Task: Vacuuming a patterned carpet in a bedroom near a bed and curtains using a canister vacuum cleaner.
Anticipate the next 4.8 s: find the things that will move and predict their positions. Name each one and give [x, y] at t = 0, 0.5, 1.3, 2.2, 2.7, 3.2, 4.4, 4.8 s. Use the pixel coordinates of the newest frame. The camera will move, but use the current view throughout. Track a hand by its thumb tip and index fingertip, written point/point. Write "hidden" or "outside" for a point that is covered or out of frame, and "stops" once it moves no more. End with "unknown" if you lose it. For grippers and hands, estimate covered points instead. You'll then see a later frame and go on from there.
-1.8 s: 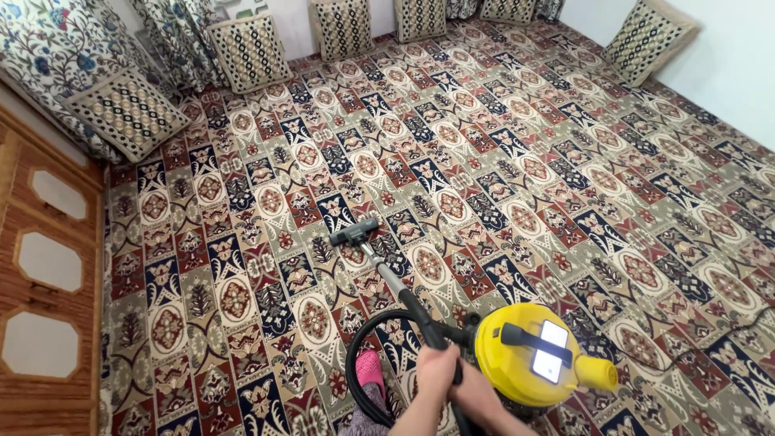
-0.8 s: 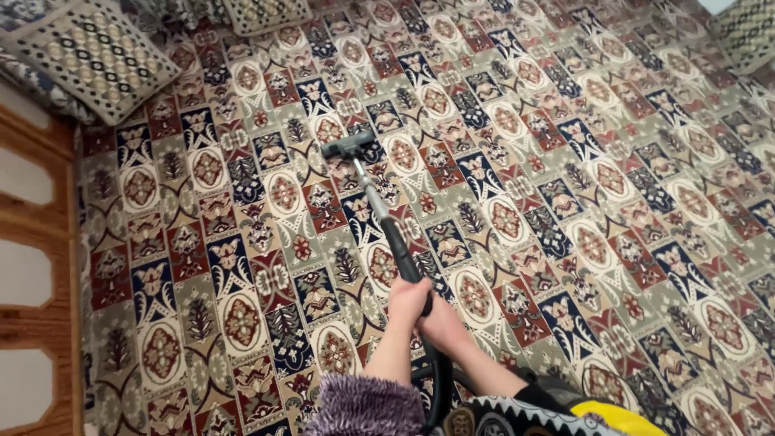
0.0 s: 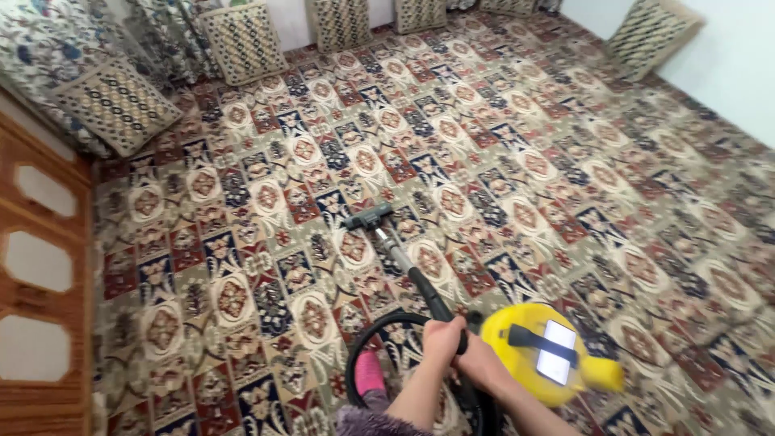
vacuum wand with black handle, hose and floor nozzle: [408, 269] [420, 287] [360, 144] [398, 209] [431, 274] [417, 170] [414, 142] [431, 213]
left hand: [462, 324]/[462, 337] [470, 369]/[463, 365] [387, 190]/[384, 192] [429, 254]/[424, 261] [462, 339]/[457, 345] [439, 224]/[434, 227] [432, 187]/[429, 199] [456, 275]/[453, 278]
right hand: [448, 357]/[448, 347] [452, 394]/[459, 380] [368, 190]/[369, 196] [410, 274]/[410, 275] [435, 366]/[439, 354] [422, 233]/[421, 234] [414, 196]/[416, 200] [435, 288]/[435, 290]

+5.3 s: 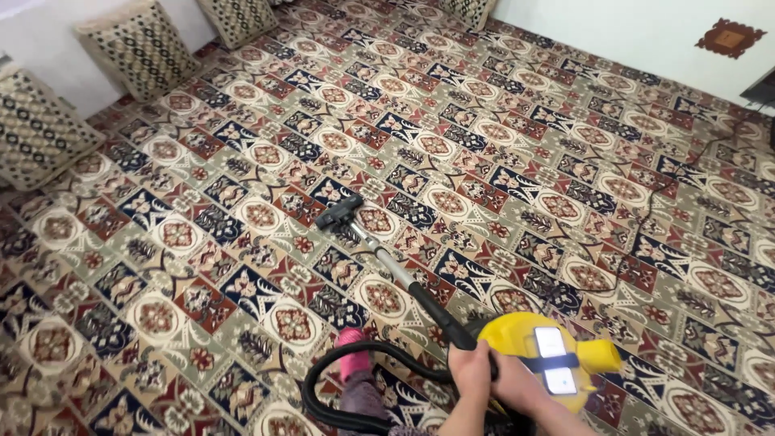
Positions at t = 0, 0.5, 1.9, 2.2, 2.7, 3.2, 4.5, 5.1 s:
vacuum wand with black handle, hose and floor nozzle: [406, 280] [299, 137] [368, 250] [376, 238] [351, 150] [325, 68] [294, 84] [242, 52]
left hand: [481, 342]/[474, 342] [334, 182]/[331, 188] [407, 315]/[398, 313] [411, 303]/[406, 311] [377, 210]/[374, 214] [348, 108]/[344, 120] [307, 141]/[306, 144] [225, 95]/[232, 98]
right hand: [481, 377]/[478, 367] [312, 189]/[318, 184] [384, 344]/[388, 341] [384, 331]/[387, 326] [353, 212]/[355, 219] [312, 95]/[321, 102] [274, 145]/[275, 149] [201, 99]/[205, 101]

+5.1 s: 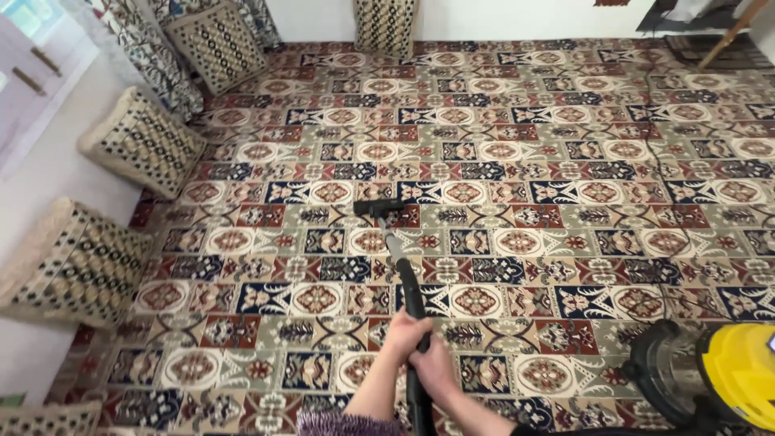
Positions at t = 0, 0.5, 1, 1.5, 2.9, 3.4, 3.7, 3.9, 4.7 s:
vacuum wand with black handle, hose and floor nozzle: [400, 258] [379, 239] [379, 140] [379, 68] [419, 218] [422, 137] [428, 118] [440, 131] [464, 239]
left hand: [435, 326]/[426, 319] [399, 305]/[394, 298] [393, 188]/[387, 189] [390, 102]/[385, 111] [435, 286]/[426, 284] [436, 188]/[432, 189] [448, 164]/[443, 168] [467, 177]/[465, 186] [485, 303]/[482, 307]
right hand: [405, 347]/[404, 345] [376, 325]/[386, 317] [369, 196]/[370, 198] [359, 106]/[364, 110] [413, 305]/[418, 301] [413, 190]/[412, 195] [425, 170]/[426, 171] [440, 182]/[446, 183] [458, 317]/[466, 310]

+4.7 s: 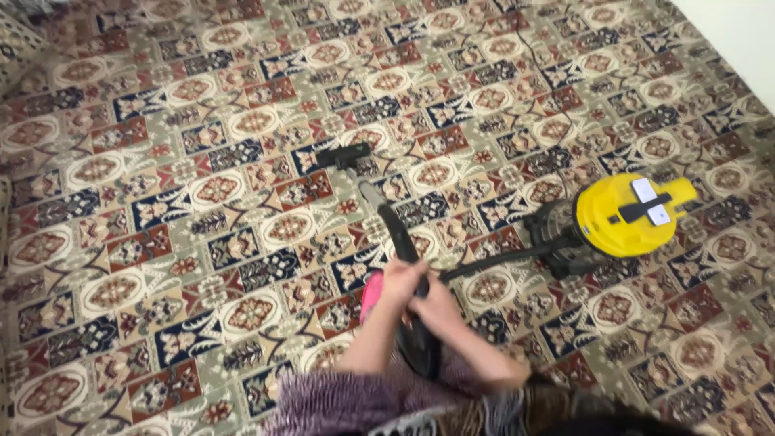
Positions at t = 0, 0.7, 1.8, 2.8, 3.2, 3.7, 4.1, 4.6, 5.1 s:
vacuum wand with black handle, hose and floor nozzle: [384, 210] [359, 95] [452, 179] [423, 51] [479, 93] [522, 154] [477, 88] [471, 30] [532, 87]
left hand: [426, 269]/[425, 272] [395, 150]/[391, 153] [497, 239]/[489, 242] [460, 98]/[452, 103] [517, 141]/[511, 149] [565, 211]/[559, 215] [507, 143]/[500, 146] [504, 78]/[499, 83] [563, 136]/[558, 145]
right hand: [405, 300]/[410, 285] [373, 157]/[377, 160] [475, 265]/[472, 258] [448, 113]/[448, 114] [508, 159]/[506, 158] [547, 232]/[544, 228] [494, 159]/[491, 158] [494, 83]/[494, 90] [561, 147]/[560, 150]

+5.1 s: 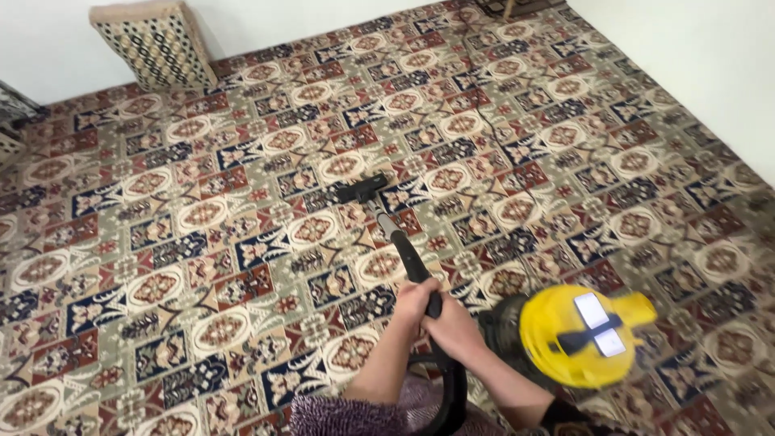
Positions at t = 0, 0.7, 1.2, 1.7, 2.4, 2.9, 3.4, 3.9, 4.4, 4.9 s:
vacuum wand with black handle, hose and floor nozzle: [396, 235] [432, 278] [392, 179] [322, 132] [153, 180] [148, 145] [122, 60] [128, 68] [130, 139] [151, 174]
left hand: [438, 287]/[434, 297] [478, 347]/[472, 353] [428, 229]/[422, 234] [361, 186]/[354, 192] [198, 234]/[192, 235] [170, 192]/[170, 191] [143, 97]/[142, 99] [157, 104]/[157, 111] [165, 183]/[158, 187] [182, 224]/[177, 228]
right hand: [420, 314]/[424, 315] [446, 380]/[450, 367] [398, 246]/[406, 246] [344, 216]/[354, 208] [168, 264]/[195, 253] [155, 218]/[172, 215] [121, 117]/[126, 117] [132, 118]/[136, 117] [130, 207]/[134, 205] [147, 250]/[157, 244]

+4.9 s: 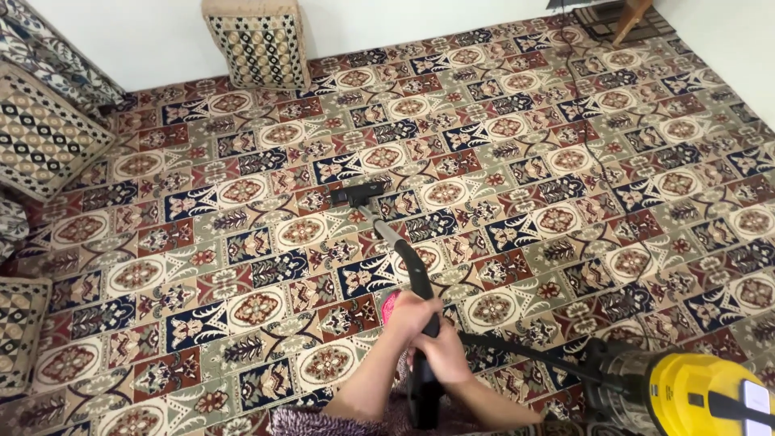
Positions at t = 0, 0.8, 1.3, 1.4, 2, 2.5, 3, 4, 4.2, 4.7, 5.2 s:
vacuum wand with black handle, hose and floor nozzle: [398, 245] [404, 148] [385, 225] [388, 234] [396, 247] [381, 153] [404, 189] [449, 239] [439, 186] [442, 128] [456, 183]
left hand: [440, 309]/[432, 312] [458, 167]/[450, 181] [423, 251]/[404, 261] [426, 266]/[408, 274] [431, 319]/[419, 309] [417, 206]/[401, 205] [445, 236]/[432, 238] [487, 299]/[473, 295] [474, 236]/[461, 239] [474, 174]/[455, 181] [502, 224]/[478, 224]
right hand: [406, 338]/[410, 329] [428, 200]/[431, 201] [383, 292]/[391, 282] [390, 306]/[397, 294] [405, 350]/[411, 341] [383, 222]/[389, 222] [423, 268]/[428, 266] [460, 328]/[462, 326] [444, 265]/[450, 264] [448, 184]/[447, 176] [475, 250]/[475, 245]

